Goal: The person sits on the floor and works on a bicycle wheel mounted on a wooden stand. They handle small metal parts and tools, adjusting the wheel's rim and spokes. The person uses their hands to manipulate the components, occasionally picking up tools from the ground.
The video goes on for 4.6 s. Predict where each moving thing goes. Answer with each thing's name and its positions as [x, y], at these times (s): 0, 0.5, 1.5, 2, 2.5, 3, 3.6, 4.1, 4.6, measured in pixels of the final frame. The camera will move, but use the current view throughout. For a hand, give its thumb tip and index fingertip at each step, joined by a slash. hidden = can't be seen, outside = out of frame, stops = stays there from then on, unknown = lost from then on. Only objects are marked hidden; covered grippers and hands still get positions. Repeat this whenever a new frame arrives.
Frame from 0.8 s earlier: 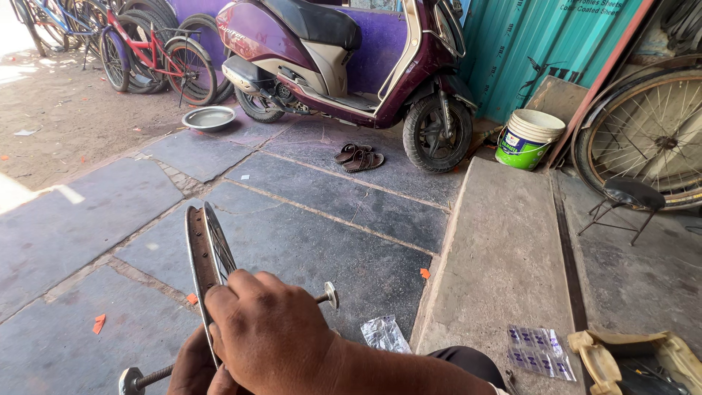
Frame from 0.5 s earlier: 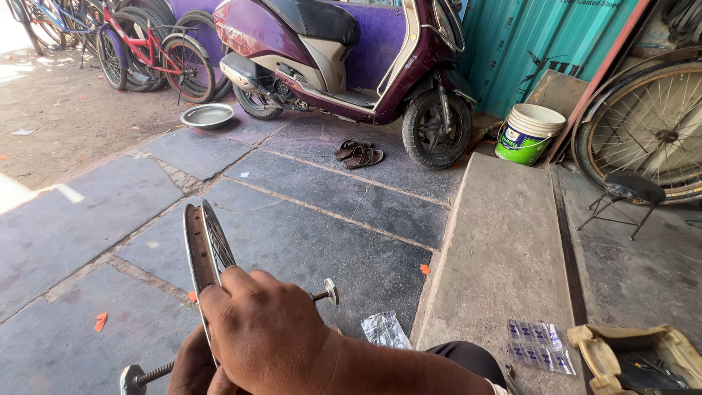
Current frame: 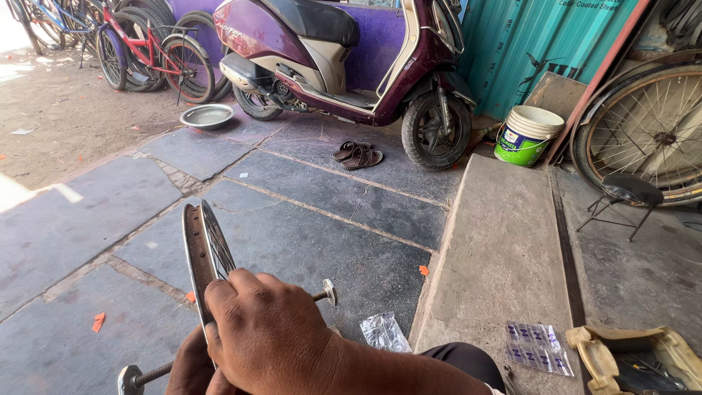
spoked metal bicycle wheel without tyre: [214, 279] [212, 282] [213, 280] [217, 324] [204, 318] [247, 372] [250, 363] [206, 327] [222, 334]
small ring-shaped metal spoke key: hidden hidden hidden hidden hidden [509, 387] [481, 361] [455, 335] [416, 296]
left hand: [232, 347]/[215, 319] [231, 349]/[217, 321] [228, 356]/[217, 318] [218, 359]/[212, 325] [338, 377]/[327, 357] [346, 380]/[332, 364] [346, 389]/[332, 374] [299, 363]/[288, 343] [212, 380]/[198, 340]
right hand: [210, 344]/[221, 310] [208, 338]/[217, 308] [225, 325]/[231, 305] [509, 367]/[509, 360] outside outside [484, 364]/[485, 358] [487, 369]/[490, 374] [404, 297]/[401, 287]

